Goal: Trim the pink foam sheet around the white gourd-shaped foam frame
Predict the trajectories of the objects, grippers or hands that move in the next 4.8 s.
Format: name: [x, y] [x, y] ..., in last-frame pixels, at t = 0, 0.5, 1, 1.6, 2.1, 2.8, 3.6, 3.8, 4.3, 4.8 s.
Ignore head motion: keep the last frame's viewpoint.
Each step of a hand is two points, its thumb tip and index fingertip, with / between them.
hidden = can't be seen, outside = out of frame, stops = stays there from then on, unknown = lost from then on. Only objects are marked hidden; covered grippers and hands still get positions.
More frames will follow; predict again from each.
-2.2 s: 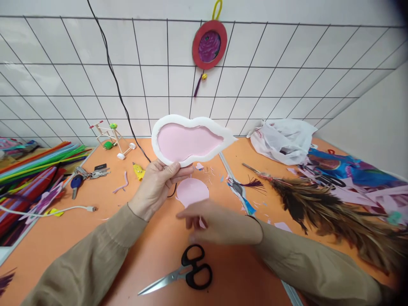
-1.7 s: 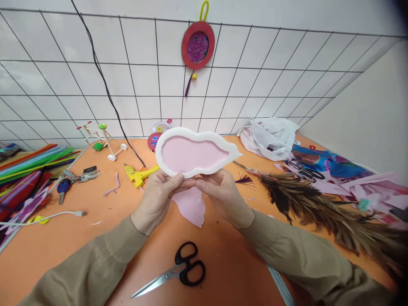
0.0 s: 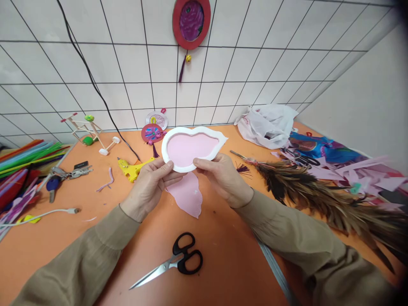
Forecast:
white gourd-shaped foam frame with pink foam sheet: [193, 149] [193, 147] [192, 148] [187, 150] [190, 149] [191, 148] [188, 150] [188, 151] [187, 151] [177, 142]
left hand: [181, 160]/[181, 160] [184, 167]/[184, 162] [188, 174]/[188, 166] [189, 171]/[189, 166] [187, 171]/[187, 164] [189, 171]/[192, 168] [190, 174]/[190, 168] [190, 173]/[189, 168] [190, 173]/[188, 166] [179, 163]/[178, 160]
right hand: [191, 159]/[196, 162] [193, 160]/[192, 152] [194, 163]/[192, 154] [193, 161]/[188, 152] [195, 161]/[193, 154] [197, 162]/[193, 152] [194, 166]/[190, 156] [192, 168]/[190, 158] [191, 167]/[188, 157] [193, 159]/[190, 164]

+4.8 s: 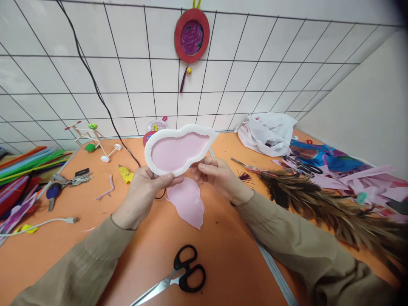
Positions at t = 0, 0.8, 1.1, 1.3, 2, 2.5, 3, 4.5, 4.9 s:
white gourd-shaped foam frame with pink foam sheet: [178, 150] [169, 147] [173, 146] [171, 148] [170, 152] [178, 162] hidden [179, 165] [178, 164]
black-handled scissors: [173, 279] [170, 283] [171, 256] [179, 215] [197, 176] [197, 177] [197, 177] [195, 186] [194, 185]
left hand: [181, 173]/[179, 168] [175, 168]/[171, 166] [165, 168]/[163, 170] [159, 167]/[160, 167] [155, 168]/[155, 173] [155, 170]/[160, 175] unknown
right hand: [194, 168]/[192, 173] [188, 276]/[180, 271] [192, 243]/[163, 241] [198, 219]/[177, 211] [213, 185]/[199, 171] [213, 185]/[198, 172] [214, 185]/[198, 172] [216, 192]/[195, 184] [214, 193]/[193, 184]

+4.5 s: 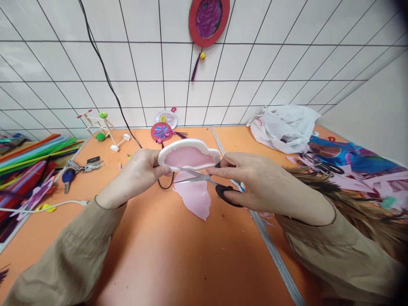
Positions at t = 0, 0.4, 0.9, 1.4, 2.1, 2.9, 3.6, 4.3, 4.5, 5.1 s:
white gourd-shaped foam frame with pink foam sheet: [188, 156] [188, 154] [189, 152] [188, 149] [187, 147] [186, 144] stops
black-handled scissors: [204, 178] [204, 176] [202, 176] [199, 176] [197, 176] stops
left hand: [175, 167]/[171, 172] [173, 166]/[170, 171] [173, 166]/[171, 170] [172, 164]/[173, 168] [173, 161]/[172, 167] [174, 158]/[172, 165] [175, 158]/[173, 166] [173, 158]/[173, 164] stops
right hand: [226, 185]/[204, 176] [223, 185]/[202, 175] [223, 185]/[205, 175] [220, 188]/[200, 175] [213, 188]/[200, 176] [213, 188]/[200, 174] [216, 187]/[200, 174] [211, 188]/[198, 174] stops

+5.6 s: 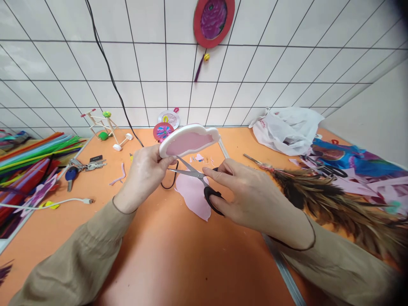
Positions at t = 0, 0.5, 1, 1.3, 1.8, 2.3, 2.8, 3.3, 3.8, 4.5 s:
white gourd-shaped foam frame with pink foam sheet: [188, 140] [188, 140] [188, 139] [187, 138] [187, 137] [173, 120] [176, 116] [178, 122] [176, 128] [183, 135]
black-handled scissors: [199, 175] [198, 176] [198, 176] [198, 176] [198, 176] [198, 195] [180, 235] [179, 247] [174, 244] [170, 254]
left hand: [175, 156]/[176, 159] [175, 156]/[176, 159] [174, 156]/[175, 158] [175, 155]/[175, 156] [176, 155]/[175, 156] [172, 146]/[168, 142] [178, 148]/[177, 146] [181, 151]/[179, 148] [186, 155]/[184, 154] [192, 162]/[190, 161]
right hand: [215, 189]/[202, 172] [214, 189]/[201, 174] [215, 190]/[201, 173] [214, 189]/[201, 173] [214, 190]/[201, 175] [214, 206]/[207, 201] [198, 244]/[196, 236] [198, 249]/[193, 238] [192, 259]/[186, 241] [200, 172]/[196, 163]

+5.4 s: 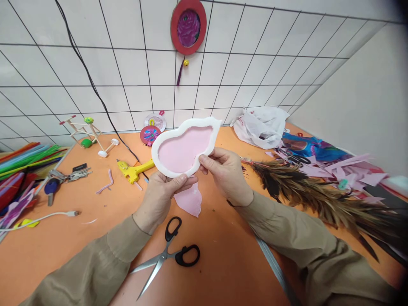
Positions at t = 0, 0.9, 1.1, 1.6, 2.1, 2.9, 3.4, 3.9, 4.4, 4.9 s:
white gourd-shaped foam frame with pink foam sheet: [186, 148] [189, 143] [189, 145] [186, 148] [186, 148] [185, 150] [185, 146] [185, 147] [184, 147] [161, 156]
left hand: [193, 173]/[191, 168] [189, 171]/[187, 162] [187, 167]/[188, 165] [185, 168]/[188, 168] [190, 180]/[190, 163] [193, 176]/[190, 170] [190, 175]/[190, 166] [192, 173]/[190, 169] [188, 171]/[186, 167] [169, 182]/[169, 176]
right hand: [198, 156]/[198, 162] [203, 151]/[206, 159] [202, 150]/[205, 159] [199, 151]/[204, 160] [201, 153]/[203, 158] [197, 153]/[202, 161] [200, 153]/[203, 158] [196, 155]/[201, 158] [200, 152]/[201, 158] [185, 256]/[174, 251]

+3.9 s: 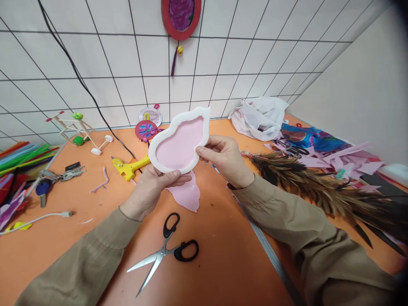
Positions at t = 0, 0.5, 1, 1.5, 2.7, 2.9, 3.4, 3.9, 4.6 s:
white gourd-shaped foam frame with pink foam sheet: [180, 142] [179, 141] [155, 152] [146, 147] [135, 137] [142, 140] [150, 145] [159, 153] [164, 155]
black-handled scissors: [163, 252] [163, 252] [162, 254] [163, 259] [181, 177] stops
left hand: [187, 169]/[186, 165] [184, 167]/[182, 162] [163, 180]/[164, 172] [158, 174]/[158, 166] [144, 165]/[147, 163] [144, 165]/[147, 165] [144, 166]/[147, 164] [143, 168]/[150, 162] [142, 170]/[150, 165]
right hand: [192, 149]/[197, 153] [196, 147]/[197, 152] [183, 251]/[172, 247] [173, 249]/[173, 249] [181, 179]/[178, 181] [181, 176]/[179, 179] [180, 173]/[179, 180] [178, 174]/[179, 179] [178, 175]/[178, 181]

